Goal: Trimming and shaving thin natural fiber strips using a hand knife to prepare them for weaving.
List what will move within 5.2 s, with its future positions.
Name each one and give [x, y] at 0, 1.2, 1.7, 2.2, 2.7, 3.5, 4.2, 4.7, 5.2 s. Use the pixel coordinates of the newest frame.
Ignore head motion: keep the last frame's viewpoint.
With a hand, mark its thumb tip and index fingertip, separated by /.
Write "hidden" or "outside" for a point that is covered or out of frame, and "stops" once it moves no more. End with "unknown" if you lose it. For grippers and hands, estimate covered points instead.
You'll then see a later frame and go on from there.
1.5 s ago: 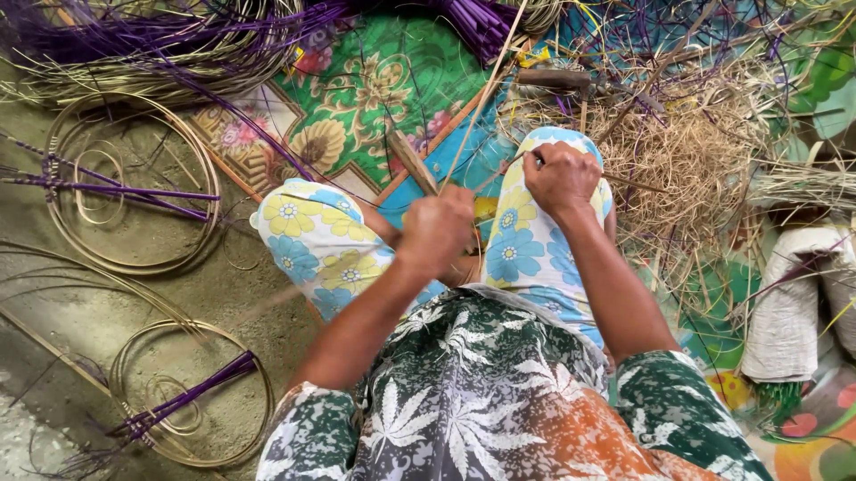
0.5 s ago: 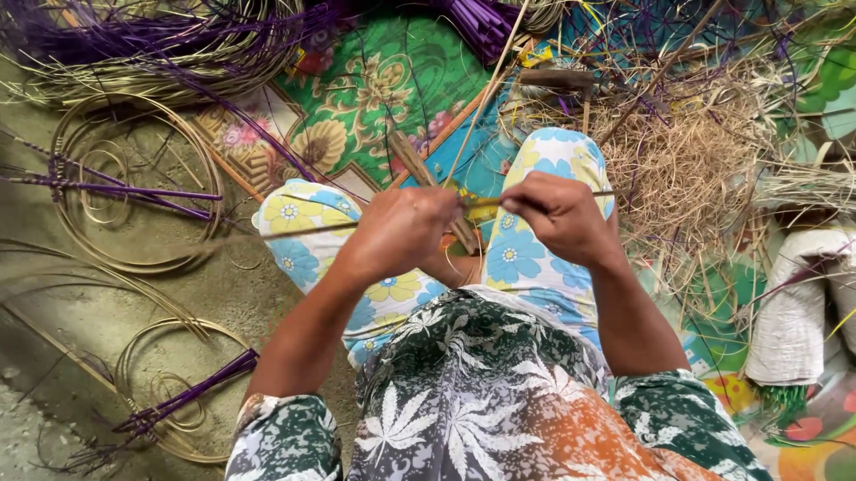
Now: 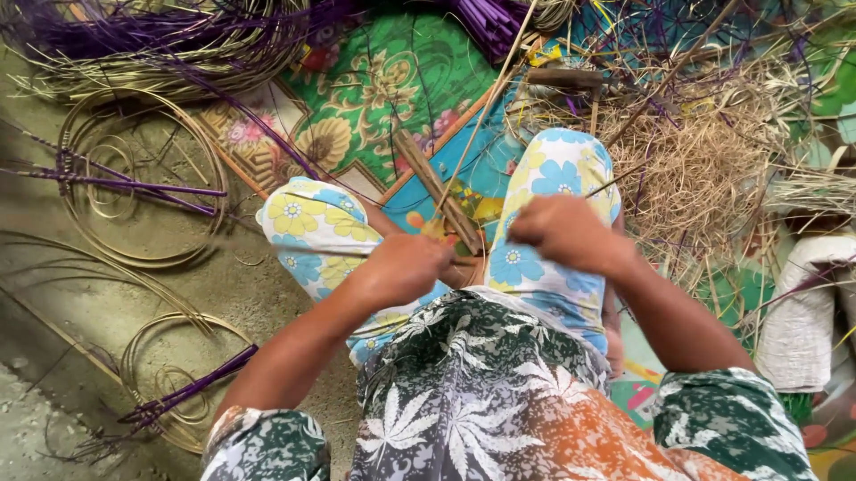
curved knife with wooden handle: [598, 81] [698, 64] [749, 98] [650, 124] [592, 137] [543, 193] [530, 194] stops
thin tan fiber strip: [455, 240] hidden [357, 176] [423, 192] [461, 218] [480, 241] stops
right hand: [515, 237]/[519, 239] [672, 114]/[735, 84] [706, 129]/[721, 136] [615, 117]/[609, 123] [546, 145]/[558, 143] [537, 172]/[540, 188] [522, 157]/[531, 187] stops

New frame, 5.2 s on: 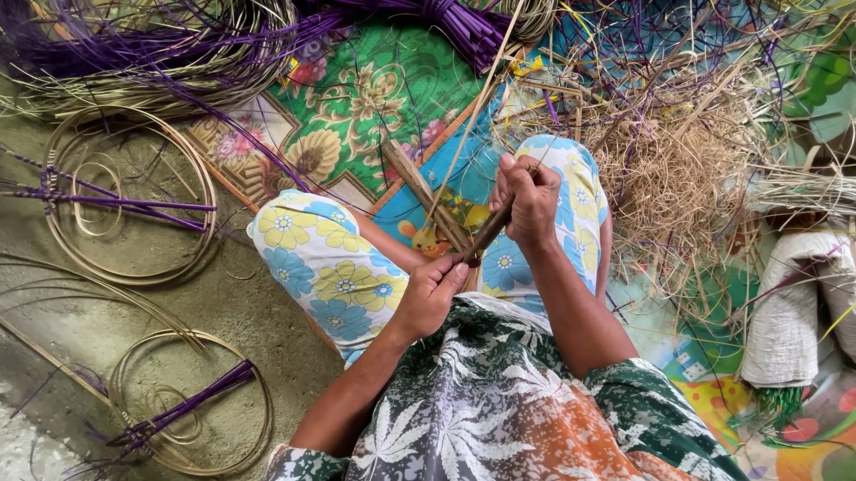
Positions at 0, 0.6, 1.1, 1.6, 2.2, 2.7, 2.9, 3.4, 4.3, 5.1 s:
curved knife with wooden handle: [514, 198] [527, 179] [525, 169] [520, 172] [560, 129] [517, 164] [516, 155] [577, 122] [463, 232] [544, 269]
thin tan fiber strip: [467, 249] [468, 249] [471, 250] [474, 246] [488, 236] [502, 218] [495, 210] [540, 194] [453, 169] [350, 80]
thin tan split fiber strip: hidden hidden hidden hidden hidden hidden hidden hidden [442, 136] [349, 83]
left hand: [464, 264]/[476, 273] [463, 265]/[477, 268] [466, 267]/[477, 241] [481, 249]/[493, 219] [464, 264]/[479, 246] [491, 230]/[503, 200] [482, 230]/[495, 198] [481, 269]/[495, 243] [439, 122]/[463, 125] [326, 30]/[337, 20]
right hand: [508, 156]/[514, 190] [510, 155]/[510, 189] [531, 156]/[509, 194] [543, 158]/[502, 196] [578, 115]/[542, 168] [530, 164]/[509, 214] [536, 148]/[513, 198] [592, 113]/[557, 163] [462, 208]/[473, 259] [545, 236]/[534, 266]

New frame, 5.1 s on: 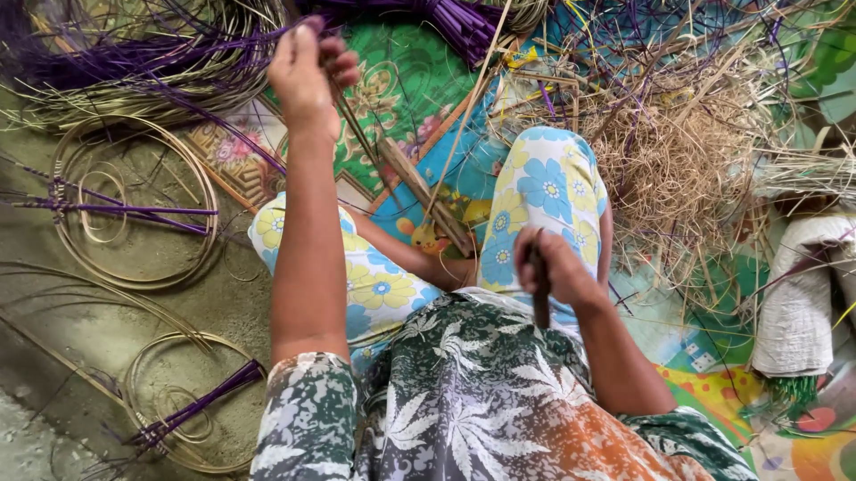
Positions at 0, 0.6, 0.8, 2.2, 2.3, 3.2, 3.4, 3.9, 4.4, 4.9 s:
curved knife with wooden handle: [538, 265] [594, 191] [567, 188] [565, 186] [563, 186] [564, 186] [566, 186] [564, 186] [608, 184] [560, 185]
thin tan fiber strip: [332, 83] [606, 126] [596, 122] [590, 130] [583, 134] [544, 172] [539, 179] [483, 229] [452, 213] [542, 166]
thin tan split fiber strip: [328, 87] [448, 77] stops
left hand: [303, 33]/[315, 22] [526, 187]/[522, 185] [526, 190]/[514, 196] [519, 197]/[513, 200] [514, 201]/[509, 203] [476, 246]/[470, 247] [466, 255]/[461, 256] [414, 304]/[411, 307] [421, 256]/[418, 262] [532, 176]/[533, 171]
right hand: [538, 231]/[528, 261] [592, 196]/[606, 193] [561, 193]/[571, 187] [557, 184]/[574, 192] [557, 185]/[574, 192] [558, 184]/[573, 192] [559, 184]/[574, 192] [561, 183]/[575, 190] [596, 164]/[598, 179] [554, 185]/[573, 194]

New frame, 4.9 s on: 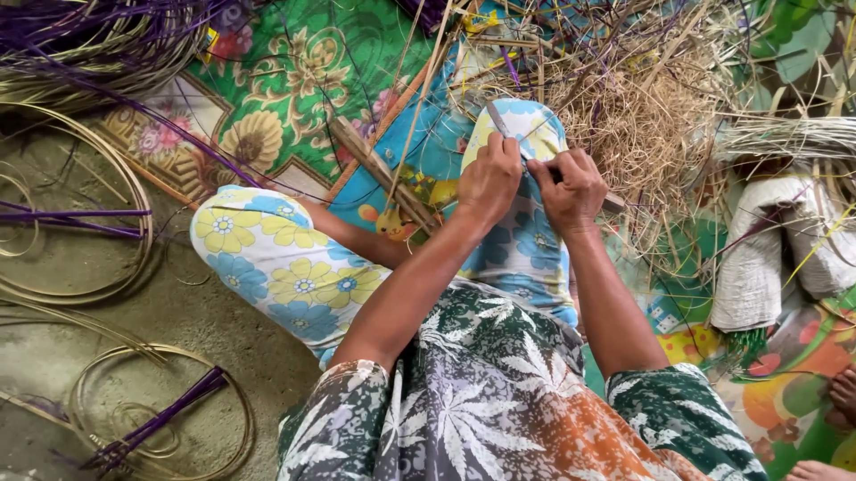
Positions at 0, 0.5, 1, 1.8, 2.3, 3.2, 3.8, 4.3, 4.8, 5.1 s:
thin tan fiber strip: [515, 144] [503, 160] [481, 189] [449, 214] [422, 244] [375, 286] [480, 164] [492, 161] [485, 168] [481, 179]
left hand: [505, 155]/[506, 150] [492, 163]/[498, 157] [471, 183]/[475, 179] [447, 216]/[445, 211] [428, 248]/[421, 249] [351, 320]/[349, 326] [480, 162]/[485, 158] [500, 150]/[504, 145] [484, 163]/[492, 160] [477, 174]/[482, 170]
right hand: [529, 163]/[548, 172] [527, 160]/[549, 173] [527, 158]/[549, 170] [528, 156]/[549, 170] [528, 155]/[550, 169] [540, 146]/[560, 167] [533, 152]/[538, 147] stops

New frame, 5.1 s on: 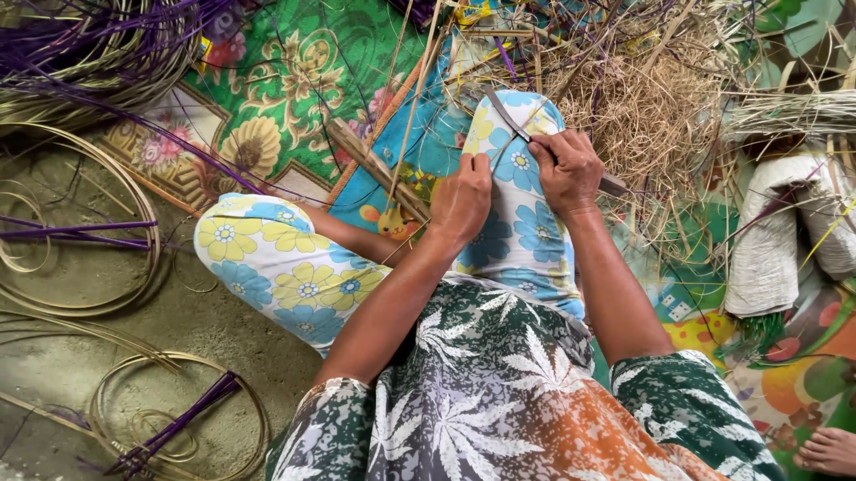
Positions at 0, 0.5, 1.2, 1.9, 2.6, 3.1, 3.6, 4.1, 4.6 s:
thin tan fiber strip: [479, 178] [457, 195] [431, 222] [396, 273] [416, 248] [473, 165] [445, 201] [424, 223] [403, 257]
left hand: [474, 172]/[480, 168] [457, 196]/[463, 191] [432, 235]/[436, 227] [373, 297]/[371, 301] [414, 256]/[412, 256] [491, 155]/[494, 154] [451, 197]/[461, 192] [434, 227]/[439, 223] [409, 254]/[407, 259]

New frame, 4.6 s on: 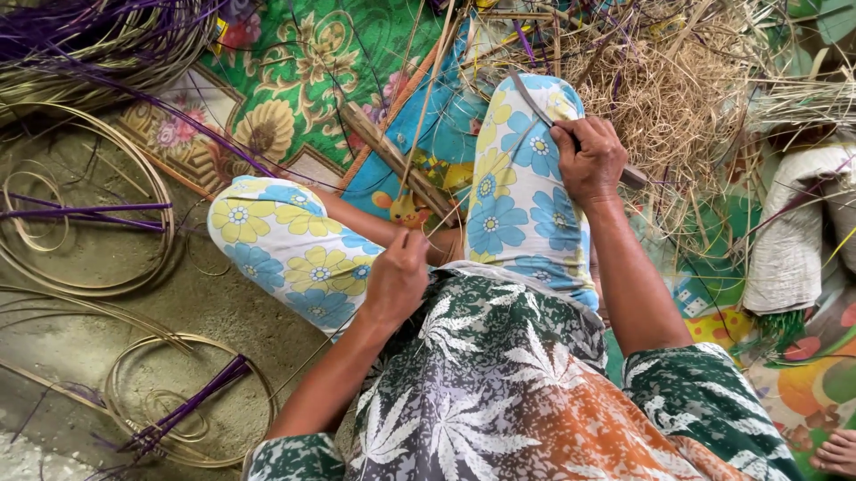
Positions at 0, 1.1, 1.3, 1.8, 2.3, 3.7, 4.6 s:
thin tan fiber strip: [417, 246] [499, 156] [499, 159] [486, 170] [464, 195] [496, 156] [433, 229]
left hand: [423, 243]/[421, 248] [514, 137]/[513, 140] [512, 140]/[512, 143] [495, 160]/[496, 160] [470, 187]/[473, 186] [516, 141]/[511, 144] [434, 231]/[435, 231]

